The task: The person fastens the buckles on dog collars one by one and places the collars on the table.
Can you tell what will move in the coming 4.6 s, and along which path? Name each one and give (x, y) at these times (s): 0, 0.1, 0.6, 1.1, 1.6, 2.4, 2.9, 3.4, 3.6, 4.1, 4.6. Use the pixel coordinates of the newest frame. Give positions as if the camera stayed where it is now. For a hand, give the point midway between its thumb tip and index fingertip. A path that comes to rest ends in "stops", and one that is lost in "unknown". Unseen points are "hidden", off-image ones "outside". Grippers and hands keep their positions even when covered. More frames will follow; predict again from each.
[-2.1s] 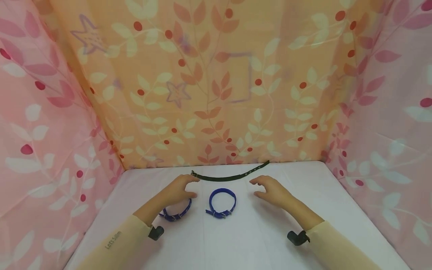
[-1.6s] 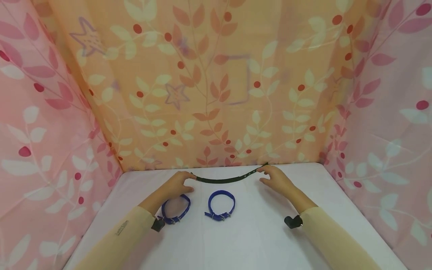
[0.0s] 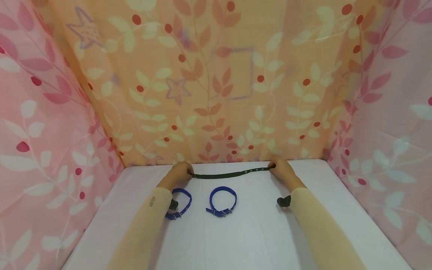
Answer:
dark green dog collar: (231, 175) (231, 174) (232, 173) (231, 171) (232, 175) (230, 184) (236, 225) (235, 215) (234, 211) (232, 217) (232, 220)
left hand: (190, 177) (190, 178) (188, 176) (179, 177) (169, 180) (154, 190) (170, 197) (183, 189) (183, 187) (189, 189) (202, 200)
right hand: (269, 169) (270, 170) (273, 168) (277, 166) (290, 167) (296, 170) (288, 173) (273, 181) (268, 187) (260, 193) (247, 204)

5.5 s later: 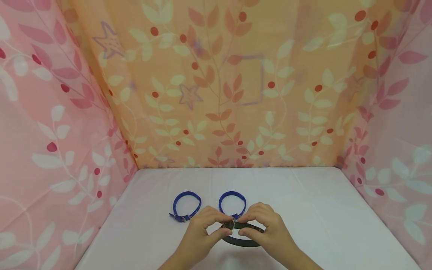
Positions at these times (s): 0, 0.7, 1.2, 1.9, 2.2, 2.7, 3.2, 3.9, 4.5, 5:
left hand: (231, 227) (233, 230) (223, 216) (229, 226) (233, 230) (233, 228) (225, 221) (237, 234) (238, 234) (232, 225)
right hand: (238, 229) (236, 232) (241, 224) (238, 228) (235, 230) (233, 229) (236, 228) (239, 223) (240, 220) (245, 221)

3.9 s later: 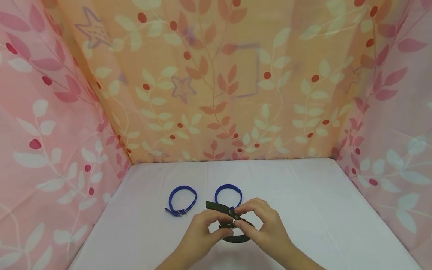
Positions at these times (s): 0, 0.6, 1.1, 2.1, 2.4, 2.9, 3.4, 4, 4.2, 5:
dark green dog collar: (235, 227) (236, 235) (229, 229) (223, 228) (223, 223) (227, 227) (231, 230) (233, 228) (234, 227) (235, 223)
left hand: (233, 229) (234, 230) (228, 221) (226, 220) (226, 220) (228, 225) (225, 222) (215, 212) (216, 212) (228, 220)

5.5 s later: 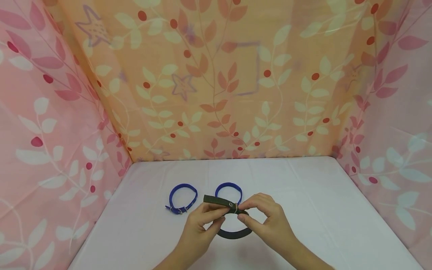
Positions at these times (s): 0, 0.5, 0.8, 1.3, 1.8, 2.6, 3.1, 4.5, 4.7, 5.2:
dark green dog collar: (234, 221) (231, 221) (232, 223) (230, 225) (229, 225) (227, 228) stops
right hand: (238, 214) (238, 215) (239, 215) (237, 215) (236, 215) (235, 222) (234, 221) (238, 225) (236, 224) (235, 222)

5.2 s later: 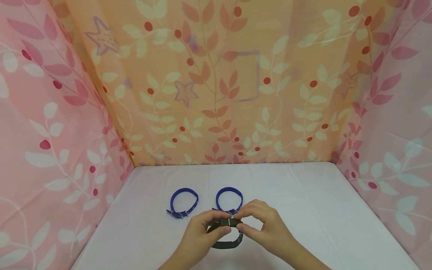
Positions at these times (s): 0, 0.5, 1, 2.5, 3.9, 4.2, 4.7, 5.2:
dark green dog collar: (226, 232) (224, 223) (227, 223) (234, 211) (240, 207) (253, 200) (266, 189) (268, 195)
left hand: (230, 224) (220, 215) (216, 211) (220, 208) (227, 209) (241, 201) (256, 189) (258, 194)
right hand: (236, 223) (235, 222) (239, 220) (246, 215) (255, 201) (267, 194) (278, 188) (280, 193)

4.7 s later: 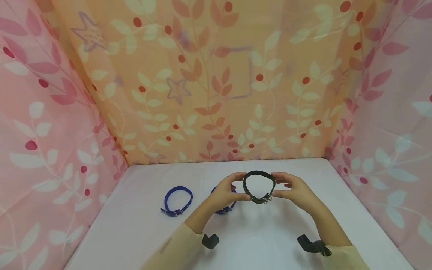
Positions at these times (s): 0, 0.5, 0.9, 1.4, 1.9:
dark green dog collar: (259, 187) (262, 192) (262, 195) stops
left hand: (249, 187) (252, 192) (253, 194) stops
right hand: (271, 185) (273, 190) (273, 194) stops

